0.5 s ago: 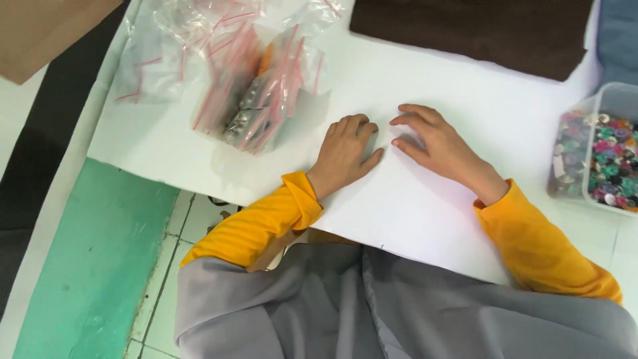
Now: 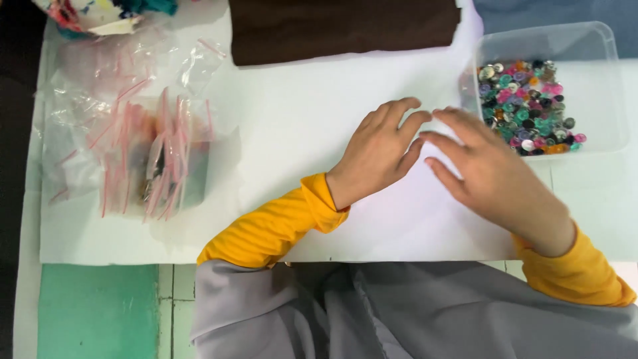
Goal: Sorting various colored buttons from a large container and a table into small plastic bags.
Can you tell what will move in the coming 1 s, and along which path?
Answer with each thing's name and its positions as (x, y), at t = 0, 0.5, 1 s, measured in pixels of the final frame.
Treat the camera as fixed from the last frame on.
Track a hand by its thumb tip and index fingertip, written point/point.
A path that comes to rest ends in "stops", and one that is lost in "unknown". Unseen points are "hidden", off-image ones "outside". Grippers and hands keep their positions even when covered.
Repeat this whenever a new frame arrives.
pile of assorted colored buttons: (525, 108) (509, 110) (501, 109)
left hand: (417, 139)/(426, 117) (480, 129)/(494, 82) (471, 94)/(480, 88)
right hand: (428, 161)/(423, 135) (492, 147)/(510, 69) (498, 118)/(497, 93)

